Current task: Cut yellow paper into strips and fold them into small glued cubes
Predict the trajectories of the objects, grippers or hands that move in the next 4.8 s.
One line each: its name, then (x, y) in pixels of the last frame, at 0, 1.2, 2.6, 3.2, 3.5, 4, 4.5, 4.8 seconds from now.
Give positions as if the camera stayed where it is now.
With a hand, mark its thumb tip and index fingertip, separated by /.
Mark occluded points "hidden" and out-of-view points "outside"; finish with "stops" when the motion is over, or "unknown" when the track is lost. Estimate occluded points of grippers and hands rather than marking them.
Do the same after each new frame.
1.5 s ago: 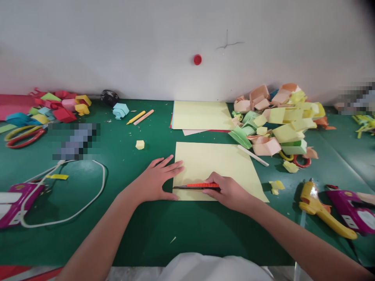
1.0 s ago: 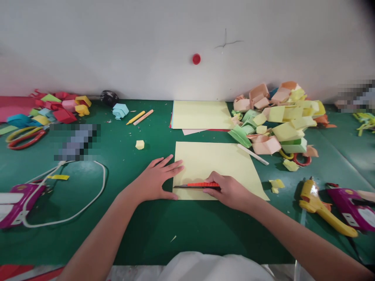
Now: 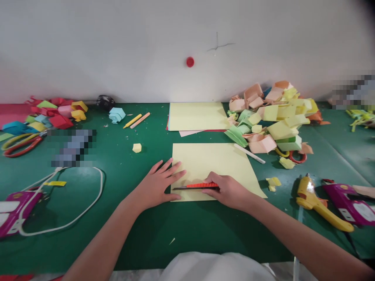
orange utility knife: (200, 186) (205, 185) (212, 185) (216, 184) (218, 183) (221, 183) (224, 183) (225, 183)
right hand: (204, 190)/(206, 186) (209, 189)/(211, 185) (216, 188)/(220, 185) (221, 187)/(223, 184) (222, 187)/(225, 184) (226, 187)/(228, 184) (228, 187)/(231, 184) (229, 187)/(233, 184)

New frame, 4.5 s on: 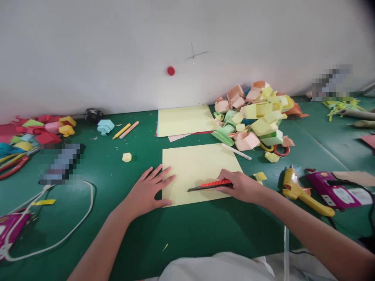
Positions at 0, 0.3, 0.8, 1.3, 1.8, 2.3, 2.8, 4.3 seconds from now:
orange utility knife: (213, 184) (214, 184) (217, 183) (221, 182) (224, 182) (226, 181) (229, 181) (236, 180)
right hand: (217, 188)/(220, 185) (218, 187)/(222, 184) (222, 186)/(225, 183) (225, 186)/(228, 182) (229, 184)/(232, 181) (231, 185)/(234, 181) (233, 184)/(237, 181) (240, 182)/(244, 180)

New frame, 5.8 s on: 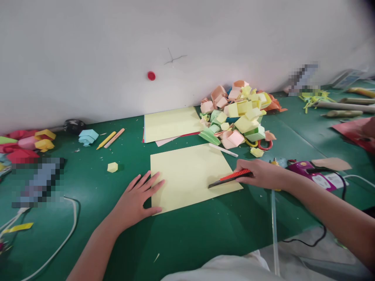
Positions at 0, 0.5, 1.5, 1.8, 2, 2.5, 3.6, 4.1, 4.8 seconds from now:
orange utility knife: (231, 177) (233, 176) (236, 174) (236, 174) (236, 173) (238, 172) (242, 170) (244, 169) (246, 170)
left hand: (161, 208)/(165, 181) (161, 207)/(165, 181) (193, 194)/(195, 178) (211, 198)/(216, 176) stops
right hand: (235, 179)/(239, 176) (237, 179)/(241, 175) (241, 176)/(242, 173) (240, 176)/(242, 172) (240, 175)/(242, 172) (243, 173)/(244, 170) (249, 172)/(251, 169) (251, 171)/(254, 169) (254, 172)/(255, 169)

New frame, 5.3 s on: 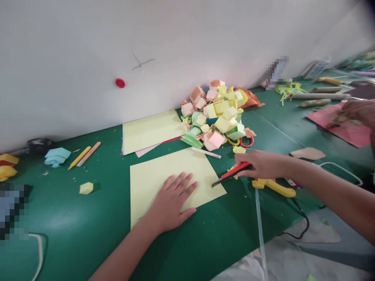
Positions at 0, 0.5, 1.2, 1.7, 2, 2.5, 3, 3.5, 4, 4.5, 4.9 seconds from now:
orange utility knife: (231, 173) (234, 171) (238, 170) (244, 168) (245, 169) (253, 168) (213, 163) (180, 171) (183, 168) (195, 162) (195, 162)
yellow paper sheet: (175, 186) (175, 186) (175, 186) (175, 186) (175, 186) (175, 186) (175, 186) (171, 182) (169, 182) stops
yellow paper strip: hidden hidden hidden hidden hidden hidden (182, 210) (183, 224) (181, 234) (191, 267) (164, 200)
right hand: (237, 175)/(241, 170) (240, 173)/(243, 169) (244, 172)/(247, 169) (248, 171)/(252, 168) (249, 171)/(253, 169) (257, 173)/(253, 169) (218, 172)/(212, 160) (194, 181)/(174, 185) (191, 175)/(181, 177) (198, 168)/(190, 167) (171, 205)/(166, 200)

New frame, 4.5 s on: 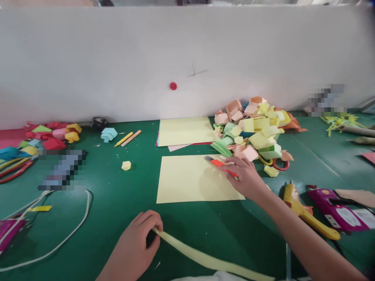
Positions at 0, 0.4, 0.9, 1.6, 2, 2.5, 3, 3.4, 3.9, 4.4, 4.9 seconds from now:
yellow paper strip: (208, 261) (191, 192) (196, 187) (200, 189) (199, 192) (198, 192) (199, 193) (199, 191) (201, 199) stops
left hand: (155, 231)/(159, 234) (168, 187)/(169, 182) (166, 169)/(165, 174) (181, 188)/(183, 192) (172, 192)/(177, 197) (166, 195)/(173, 195) (155, 198)/(165, 196) (156, 196)/(164, 194) (158, 195)/(162, 193) (157, 196)/(161, 197) (158, 205)/(161, 204)
right hand: (227, 173)/(218, 171) (202, 197)/(195, 192) (209, 191)/(209, 194) (217, 186)/(211, 188) (228, 189)/(216, 190) (236, 193)/(221, 189) (244, 193)/(222, 188) (210, 189)/(204, 182) (170, 198)/(170, 196) (172, 194)/(168, 197) (171, 202)/(167, 204)

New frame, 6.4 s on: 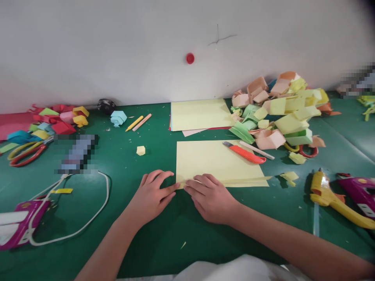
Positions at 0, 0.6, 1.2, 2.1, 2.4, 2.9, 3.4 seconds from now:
left hand: (172, 192)/(180, 187) (171, 191)/(179, 186) (170, 190)/(178, 187) (183, 186)/(183, 185) (211, 187)/(213, 178) (227, 180)/(229, 175) (232, 179)/(232, 178)
right hand: (193, 198)/(184, 189) (189, 213)/(188, 181) (210, 199)/(204, 176) (253, 180)/(245, 174) (248, 178)/(240, 174) (247, 177)/(245, 179) (248, 179)/(245, 181)

